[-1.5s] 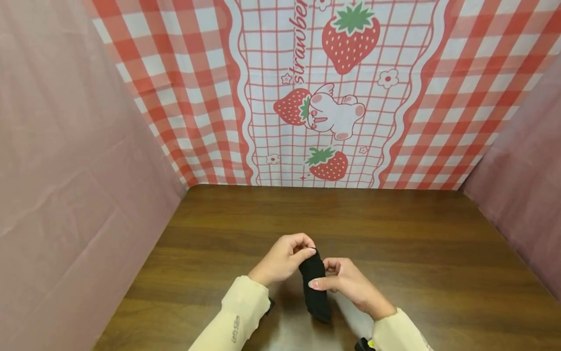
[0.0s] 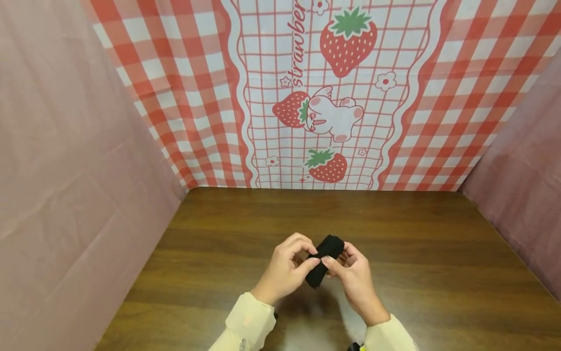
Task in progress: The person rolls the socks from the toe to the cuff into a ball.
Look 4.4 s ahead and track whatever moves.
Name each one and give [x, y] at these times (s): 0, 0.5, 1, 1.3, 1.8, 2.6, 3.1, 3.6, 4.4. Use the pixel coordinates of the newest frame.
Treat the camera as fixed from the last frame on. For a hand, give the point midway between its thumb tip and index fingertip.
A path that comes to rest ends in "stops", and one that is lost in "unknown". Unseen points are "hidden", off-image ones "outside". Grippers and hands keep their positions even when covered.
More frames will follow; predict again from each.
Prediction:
rolled black socks: [324, 260] [322, 265] [332, 256] [336, 252] [333, 250] [323, 263] [324, 265] [322, 269] [323, 272]
left hand: [323, 255] [324, 253] [320, 254] [323, 261] [330, 268] [325, 261] [324, 252] [321, 259] [322, 262]
right hand: [331, 252] [327, 256] [338, 248] [343, 243] [342, 244] [328, 253] [331, 254] [332, 262] [332, 264]

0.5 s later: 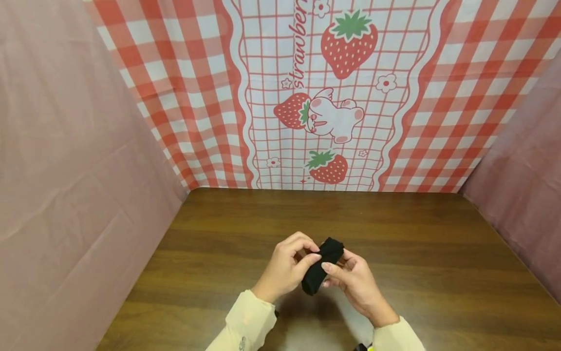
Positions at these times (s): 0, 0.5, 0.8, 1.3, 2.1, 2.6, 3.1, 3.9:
rolled black socks: [323, 265] [332, 257] [336, 252] [333, 251] [323, 263] [324, 266] [322, 270] [324, 273]
left hand: [325, 253] [321, 254] [323, 261] [330, 269] [325, 261] [324, 253] [322, 260] [322, 262]
right hand: [328, 257] [339, 248] [343, 244] [343, 244] [328, 254] [331, 255] [332, 263] [333, 265]

